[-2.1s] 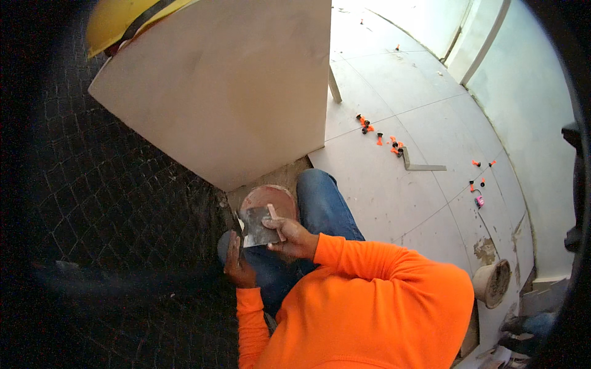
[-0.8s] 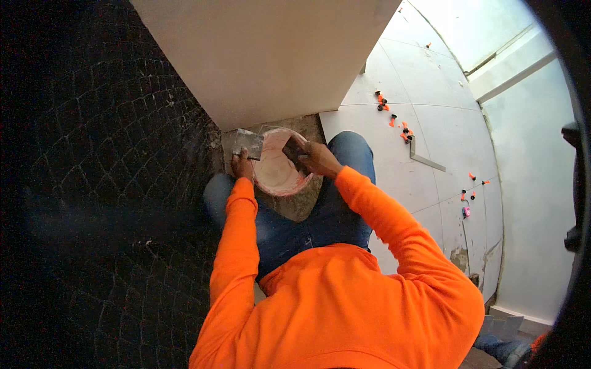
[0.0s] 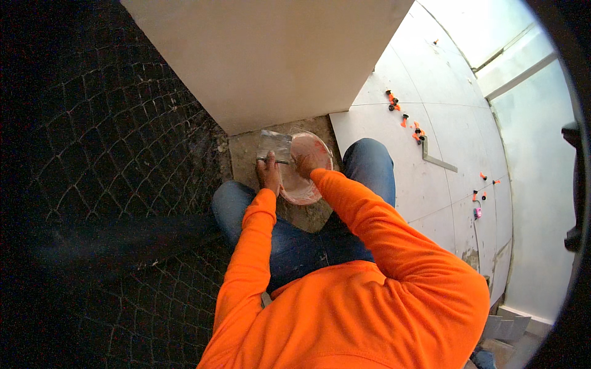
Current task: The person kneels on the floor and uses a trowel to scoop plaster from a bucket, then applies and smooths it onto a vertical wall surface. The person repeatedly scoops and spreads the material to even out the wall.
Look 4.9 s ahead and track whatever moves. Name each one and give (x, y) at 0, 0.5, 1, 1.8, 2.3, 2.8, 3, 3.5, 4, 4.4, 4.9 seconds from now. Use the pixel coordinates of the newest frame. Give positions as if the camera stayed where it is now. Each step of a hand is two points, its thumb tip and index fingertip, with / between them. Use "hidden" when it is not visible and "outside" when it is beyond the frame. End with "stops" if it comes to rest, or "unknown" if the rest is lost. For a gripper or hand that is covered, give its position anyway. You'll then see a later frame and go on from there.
metal putty scraper with pink grip: (295, 162) (303, 164) (338, 104) (194, 19) (216, 26) (203, 56) (190, 36) (189, 42) (225, 93) outside outside
metal putty scraper with dark grip: (274, 148) (253, 150) (225, 146) (180, 226) (189, 223) (187, 223) (186, 223) (184, 226) (186, 221) stops
left hand: (270, 153)/(273, 158) (252, 157)/(247, 160) (219, 156)/(218, 151) (179, 229)/(176, 235) (187, 233)/(182, 230) (189, 235)/(179, 232) (187, 235)/(178, 232) (185, 240)/(177, 232) (188, 237)/(179, 231) stops
right hand: (297, 156)/(298, 148) (301, 158)/(296, 151) (337, 105)/(338, 101) (213, 32)/(183, 25) (235, 39)/(212, 17) (212, 69)/(185, 59) (206, 47)/(174, 36) (197, 59)/(173, 45) (229, 99)/(209, 89) outside outside

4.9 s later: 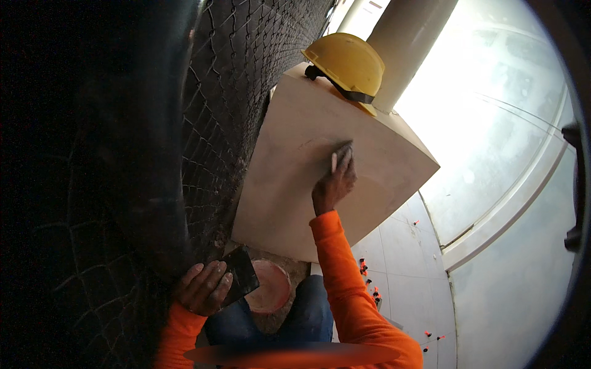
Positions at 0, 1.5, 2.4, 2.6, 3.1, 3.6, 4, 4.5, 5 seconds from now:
metal putty scraper with pink grip: (341, 156) (268, 212) (290, 247) (281, 259) (279, 182) (264, 190) (262, 193) (264, 166) (254, 197)
metal putty scraper with dark grip: (235, 276) (237, 272) (248, 255) (248, 256) (230, 275) stops
left hand: (219, 282)/(228, 279) (227, 286)/(227, 276) (242, 266)/(245, 261) (245, 269)/(245, 257) (222, 289)/(231, 280) (218, 288)/(225, 281) stops
right hand: (327, 171)/(337, 151) (270, 224)/(267, 209) (294, 254)/(287, 249) (292, 259)/(283, 253) (285, 197)/(282, 178) (268, 197)/(260, 180) (261, 199)/(256, 181) (258, 177)/(257, 157) (253, 207)/(244, 193)

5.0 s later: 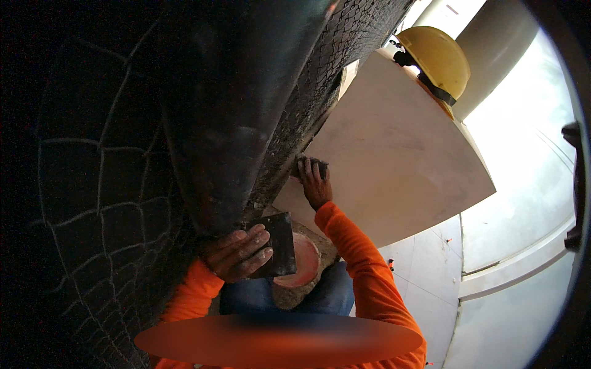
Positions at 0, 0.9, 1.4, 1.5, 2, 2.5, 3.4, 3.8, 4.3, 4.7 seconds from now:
metal putty scraper with pink grip: (309, 169) (381, 127) (333, 157) (327, 165) (350, 175) (372, 167) (324, 172) (309, 216) (317, 240) (348, 169)
metal putty scraper with dark grip: (270, 245) (269, 246) (263, 249) (263, 248) (257, 249) (252, 241) (256, 247) (256, 246) (288, 248) (263, 258)
left hand: (257, 254)/(268, 249) (250, 251)/(261, 250) (248, 253)/(258, 251) (248, 253)/(258, 251) (244, 250)/(254, 249) (241, 244)/(250, 243) (241, 248)/(249, 248) (241, 247)/(248, 242) (280, 254)/(283, 244) (257, 264)/(261, 255)
right hand: (305, 178)/(301, 162) (381, 146)/(391, 125) (329, 169)/(330, 150) (323, 176)/(324, 158) (347, 190)/(349, 170) (368, 177)/(380, 160) (319, 183)/(320, 166) (305, 223)/(307, 209) (325, 253)/(318, 243) (344, 183)/(345, 177)

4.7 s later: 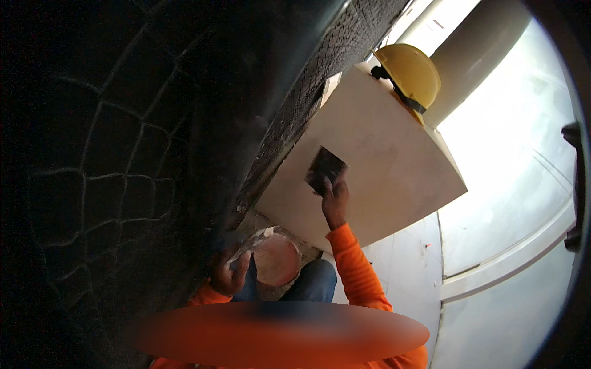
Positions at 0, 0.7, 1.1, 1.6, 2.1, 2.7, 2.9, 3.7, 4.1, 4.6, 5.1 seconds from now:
metal putty scraper with pink grip: (326, 171) (267, 188) (276, 173) (310, 120) (303, 166) (324, 183) (336, 144) (283, 212) (298, 213) (288, 247) (307, 253)
metal putty scraper with dark grip: (249, 247) (219, 241) (214, 242) (208, 240) (246, 238) (259, 239) (233, 248) (207, 240) (214, 225) (271, 239) (265, 247)
left hand: (244, 252)/(247, 244) (213, 247)/(219, 224) (213, 248)/(217, 229) (210, 248)/(212, 228) (235, 246)/(238, 239) (251, 247)/(253, 237) (226, 259)/(230, 246) (206, 250)/(203, 228) (214, 237)/(212, 215) (257, 243)/(274, 236) (259, 256)/(262, 245)
right hand: (322, 183)/(323, 178) (259, 194)/(270, 189) (268, 179)/(281, 172) (301, 128)/(315, 118) (306, 176)/(307, 162) (328, 195)/(329, 184) (332, 160)/(337, 143) (281, 219)/(279, 205) (302, 215)/(298, 208) (297, 246)/(295, 238) (310, 259)/(303, 250)

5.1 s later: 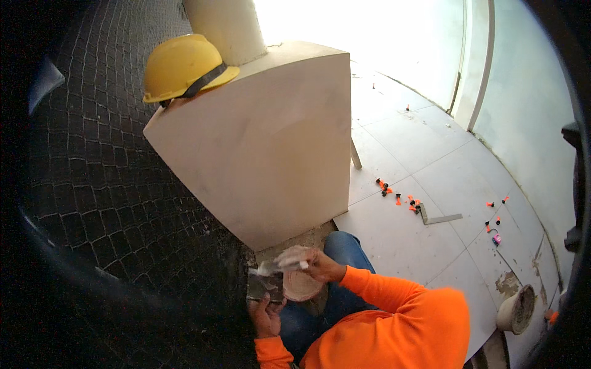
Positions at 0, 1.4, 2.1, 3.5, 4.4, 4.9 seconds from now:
metal putty scraper with pink grip: (284, 265) (340, 165) (307, 285) (317, 268) (321, 251) (309, 231)
metal putty scraper with dark grip: (265, 285) (188, 325) (225, 305) (289, 249) (263, 264) (267, 258)
left hand: (267, 295)/(263, 285) (193, 309)/(180, 290) (225, 308)/(220, 287) (294, 255)/(292, 259) (266, 266)/(264, 269) (266, 263)/(270, 267)
right hand: (292, 266)/(280, 266) (349, 166)/(344, 156) (311, 280)/(305, 280) (316, 266)/(318, 264) (322, 248)/(322, 248) (317, 227)/(312, 232)

